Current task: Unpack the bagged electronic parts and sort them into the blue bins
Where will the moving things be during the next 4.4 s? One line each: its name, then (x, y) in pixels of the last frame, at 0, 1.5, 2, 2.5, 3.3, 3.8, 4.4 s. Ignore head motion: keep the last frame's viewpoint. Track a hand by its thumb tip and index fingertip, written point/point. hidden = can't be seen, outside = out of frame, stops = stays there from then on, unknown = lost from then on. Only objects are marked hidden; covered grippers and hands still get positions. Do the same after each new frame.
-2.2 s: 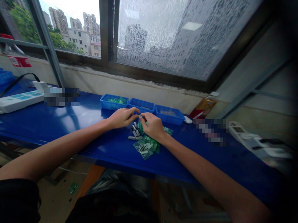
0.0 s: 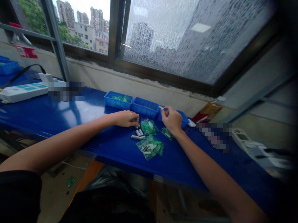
small silver cylindrical part: (139, 125) (141, 119) stops
left hand: (138, 125)/(136, 124) (139, 117)/(136, 119) (140, 118)/(137, 120) (139, 121)/(137, 122) stops
right hand: (162, 110)/(163, 109) (141, 122)/(141, 120) (142, 120)/(141, 119) (141, 121)/(142, 121) (143, 119)/(143, 122) (141, 121)/(141, 118) (142, 119)/(142, 119)

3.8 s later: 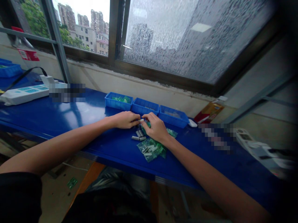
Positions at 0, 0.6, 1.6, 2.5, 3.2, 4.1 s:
left hand: (140, 123)/(138, 123) (140, 122)/(138, 122) (140, 119)/(140, 118) (140, 118)/(139, 118) (140, 118)/(140, 117) (142, 118)/(138, 120)

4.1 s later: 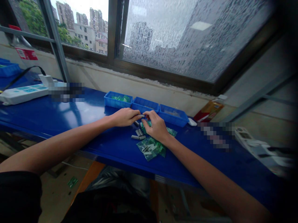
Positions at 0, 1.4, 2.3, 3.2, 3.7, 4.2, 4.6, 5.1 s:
left hand: (141, 117)/(138, 119) (141, 118)/(142, 115) (140, 118)/(143, 113) (141, 119)/(142, 115) (141, 115)/(137, 119) (141, 117)/(143, 114) (140, 115)/(138, 117) (141, 117)/(142, 115)

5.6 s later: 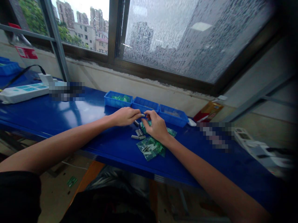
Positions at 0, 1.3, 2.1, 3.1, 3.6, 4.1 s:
left hand: (142, 116)/(138, 118) (141, 116)/(143, 113) (141, 115)/(141, 115) (141, 114)/(136, 118) (141, 117)/(144, 111) (142, 115)/(141, 115)

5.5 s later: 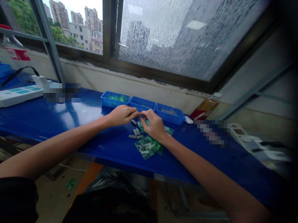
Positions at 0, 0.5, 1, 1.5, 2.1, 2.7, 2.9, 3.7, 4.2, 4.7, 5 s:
small silver cylindrical part: (141, 115) (140, 114) (141, 115) (140, 113) (133, 99) hidden hidden hidden hidden hidden hidden
small silver cylindrical part: hidden hidden hidden hidden hidden hidden hidden hidden hidden (128, 119) (137, 115)
bunch of loose silver cylinders: (136, 131) (136, 131) (136, 131) (136, 131) (136, 131) (137, 131) (137, 129) (135, 123) (131, 124) stops
crumpled green plastic bag: (142, 127) (142, 127) (142, 127) (142, 127) (142, 127) (148, 128) (152, 127) (148, 126) (146, 127) stops
left hand: (139, 114)/(135, 117) (139, 117)/(141, 112) (139, 115)/(137, 116) (138, 113)/(139, 111) (136, 100)/(134, 99) (143, 140)/(146, 120) (140, 141)/(142, 123) (136, 122)/(132, 121) (127, 118)/(128, 119) (127, 119)/(128, 119) (135, 116)/(137, 113)
right hand: (140, 118)/(139, 115) (142, 116)/(140, 115) (141, 118)/(141, 115) (142, 116)/(141, 115) (144, 114)/(144, 114) (145, 134)/(141, 124) (147, 132)/(144, 124) (143, 129)/(142, 123) (142, 128)/(142, 123) (141, 128)/(141, 123) (140, 122)/(140, 115)

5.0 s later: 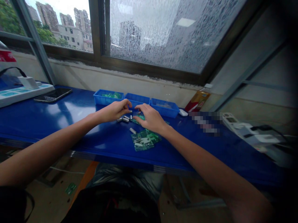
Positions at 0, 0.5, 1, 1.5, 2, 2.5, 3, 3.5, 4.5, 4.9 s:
small silver cylindrical part: (131, 110) (134, 112) (133, 110) (133, 109) (136, 109) stops
left hand: (129, 111)/(131, 109) (131, 111)/(132, 112) (132, 110)/(132, 110) (132, 107)/(128, 114) (133, 109)/(133, 110) (133, 108)/(130, 114) (135, 110)/(135, 106) (133, 106)/(130, 112) (133, 107)/(130, 114) (134, 110)/(135, 107)
right hand: (135, 117)/(135, 110) (134, 116)/(133, 114) (135, 112)/(135, 113) (135, 113)/(135, 111) (138, 110)/(137, 111) (136, 112)/(136, 110) (140, 104)/(141, 113) (135, 112)/(137, 105) (136, 112)/(135, 110) (138, 109)/(138, 111)

